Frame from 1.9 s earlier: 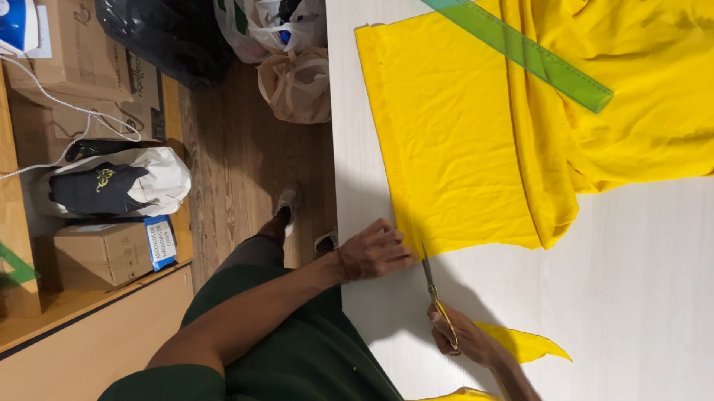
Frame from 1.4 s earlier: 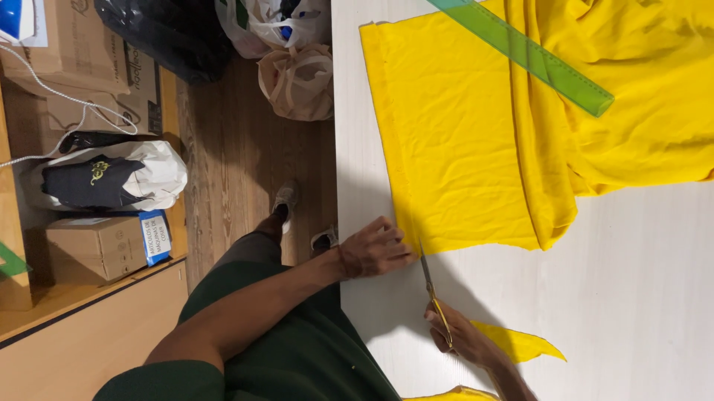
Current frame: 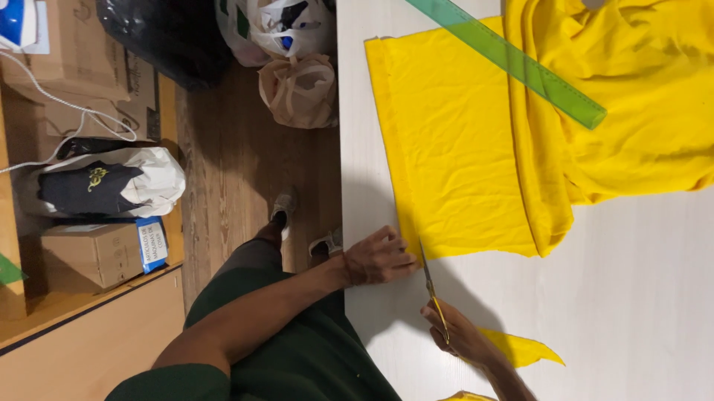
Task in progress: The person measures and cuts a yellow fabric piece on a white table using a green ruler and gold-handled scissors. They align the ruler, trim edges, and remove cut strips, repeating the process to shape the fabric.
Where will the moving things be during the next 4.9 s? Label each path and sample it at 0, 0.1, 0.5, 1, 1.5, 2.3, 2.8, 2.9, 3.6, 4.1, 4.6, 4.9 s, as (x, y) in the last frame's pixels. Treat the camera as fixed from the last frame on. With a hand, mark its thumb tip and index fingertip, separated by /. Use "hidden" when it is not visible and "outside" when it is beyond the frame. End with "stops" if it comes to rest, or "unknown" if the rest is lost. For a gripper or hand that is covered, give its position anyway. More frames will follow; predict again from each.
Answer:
gold-handled scissors: (432, 293) (431, 288) (430, 280) (429, 274) (427, 268) (425, 260) (425, 250) (424, 247) (422, 234) (422, 228) (419, 218) (418, 214)
left hand: (414, 256)/(419, 262) (414, 258)/(418, 263) (414, 257)/(419, 262) (415, 259)/(418, 264) (416, 259)/(415, 264) (416, 277)/(419, 261) stops
right hand: (421, 307)/(435, 321) (422, 303)/(433, 317) (421, 298)/(434, 311) (420, 290)/(433, 304) (417, 284)/(430, 298) (416, 277)/(400, 288) (418, 265)/(424, 283) (417, 263)/(424, 279) (415, 253)/(420, 268) (416, 246)/(423, 263) (415, 234)/(421, 255) (413, 227)/(422, 248)

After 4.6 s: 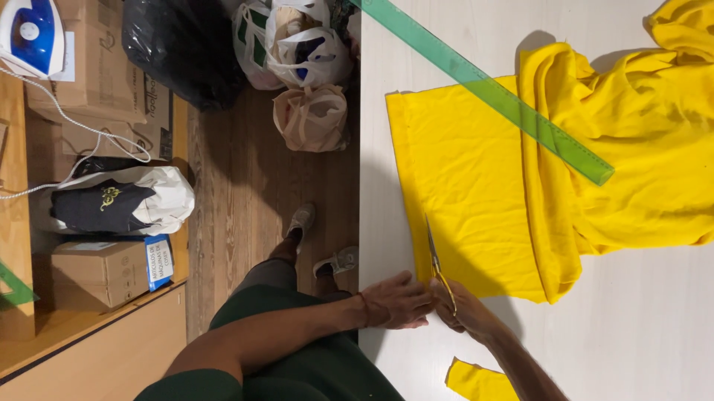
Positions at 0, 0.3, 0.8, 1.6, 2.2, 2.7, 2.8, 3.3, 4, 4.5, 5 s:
gold-handled scissors: (436, 266) (435, 261) (434, 256) (431, 241) (429, 235) (429, 231) (429, 230) (425, 215) (422, 199) (419, 184) (420, 177)
left hand: (427, 323)/(433, 304) (428, 322)/(430, 304) (428, 321)/(435, 301) (422, 321)/(443, 297) (411, 319)/(440, 280) (411, 317)/(440, 279) stops
right hand: (432, 283)/(437, 303) (430, 275)/(438, 295) (426, 269)/(436, 288) (423, 257)/(435, 274) (426, 250)/(429, 275) (421, 245)/(425, 266) (422, 244)/(428, 265) (420, 229)/(425, 257) (417, 213)/(425, 241) (414, 199)/(422, 222) (414, 192)/(425, 216)

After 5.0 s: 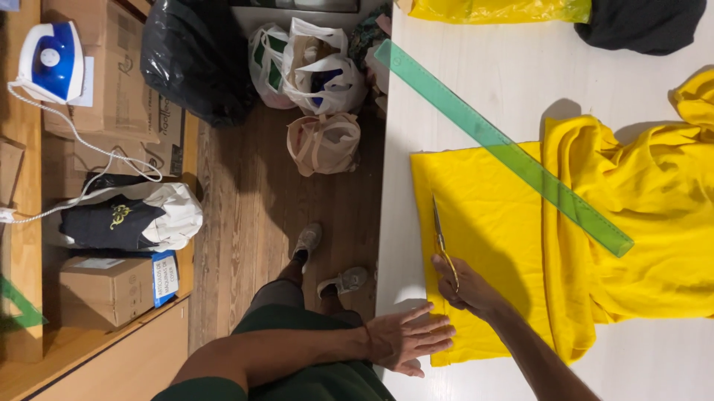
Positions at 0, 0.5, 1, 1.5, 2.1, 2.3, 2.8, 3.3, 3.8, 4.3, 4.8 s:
gold-handled scissors: (441, 242) (440, 228) (437, 214) (437, 204) (434, 187) (434, 187) (452, 174) (571, 328) (548, 386) (539, 383) (539, 383)
long yellow fabric strip: (427, 258) (427, 258) (427, 258) (427, 258) (427, 258) (427, 258) (427, 258) (429, 266) (426, 264) (431, 277) (425, 287)
left hand: (423, 377)/(451, 343) (423, 377)/(452, 343) (422, 376)/(452, 342) (422, 376)/(452, 342) (422, 375)/(452, 341) (422, 375)/(452, 341) (422, 376)/(451, 344) (428, 199)/(432, 182) (407, 180)/(420, 168) (415, 221)/(416, 216) (418, 323)/(425, 310)
right hand: (434, 258)/(444, 281) (435, 241)/(442, 264) (434, 229)/(440, 251) (430, 220)/(438, 241) (430, 201)/(436, 226) (427, 201)/(433, 223) (443, 199)/(445, 212) (540, 343)/(559, 342) outside (434, 371)/(442, 359) (430, 293)/(425, 271)

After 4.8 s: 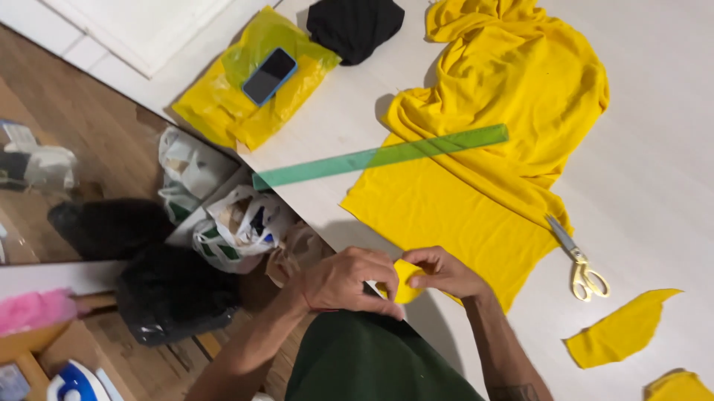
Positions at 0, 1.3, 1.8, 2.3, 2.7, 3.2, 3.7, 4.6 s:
long yellow fabric strip: (404, 281) (407, 229) (424, 243) (426, 244) (425, 240) (431, 237) (428, 244) (428, 244)
left hand: (399, 308)/(395, 296) (351, 200)/(354, 187) (354, 207)/(363, 209) (398, 258)/(416, 238) (417, 278)/(437, 254) (422, 267)/(435, 237) (354, 200)/(347, 192) (353, 196)/(345, 196)
right hand: (407, 282)/(393, 272) (465, 268)/(458, 248) (497, 294)/(491, 284) (498, 320)/(507, 307) (483, 295)/(478, 283) (444, 273)/(458, 244) (490, 285)/(501, 270) (497, 297)/(510, 278)

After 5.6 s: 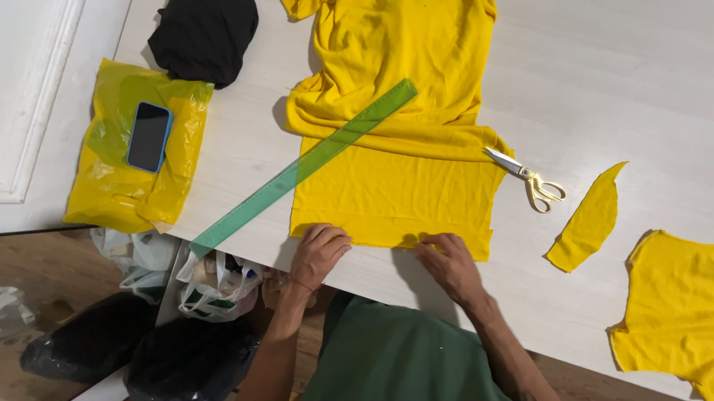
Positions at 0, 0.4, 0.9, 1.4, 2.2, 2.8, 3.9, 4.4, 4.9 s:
gold-handled scissors: (528, 176) (528, 176) (528, 176) (528, 176) (528, 176) (527, 177) (577, 213) (547, 229) (537, 232)
left hand: (351, 246)/(347, 244) (351, 243)/(349, 244) (347, 243)/(345, 243) (357, 247)/(355, 238) (387, 260)/(377, 219) (429, 298)/(439, 259) (501, 263)/(490, 241) (504, 251)/(480, 236) (507, 236)/(480, 224)
right hand: (421, 257)/(418, 251) (413, 249)/(412, 250) (416, 251)/(416, 251) (419, 254)/(414, 249) (427, 264)/(438, 225) (538, 201)/(535, 188) (600, 232)/(593, 234) (562, 232)/(579, 249) (552, 214)/(571, 246)

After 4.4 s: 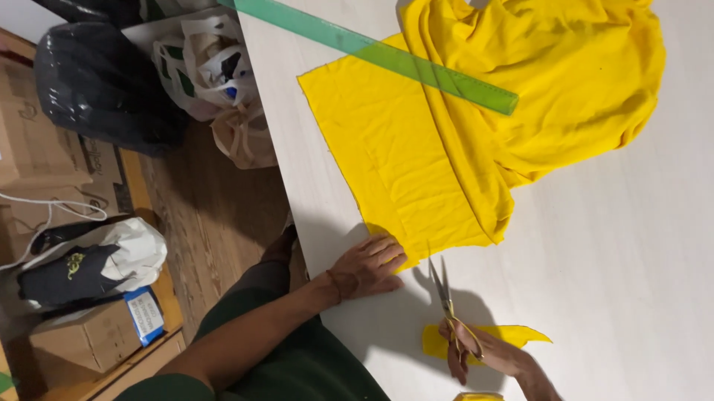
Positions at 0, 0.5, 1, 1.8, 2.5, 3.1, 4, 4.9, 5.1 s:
gold-handled scissors: (448, 311) (441, 302) (436, 298) (433, 292) (428, 283) (425, 276) (422, 263) (412, 249) (410, 245)
left hand: (405, 285)/(403, 259) (420, 280)/(414, 253) (414, 257)/(411, 254) (410, 255)/(411, 258) (410, 256)/(411, 259) (412, 258)/(411, 260) (417, 276)/(416, 255) stops
right hand: (456, 323)/(447, 349) (467, 304)/(446, 340) (438, 316)/(445, 334) (431, 316)/(445, 325) (427, 305)/(443, 317) (424, 299)/(440, 310) (423, 282)/(436, 301) (410, 269)/(408, 288) (412, 263)/(415, 283)

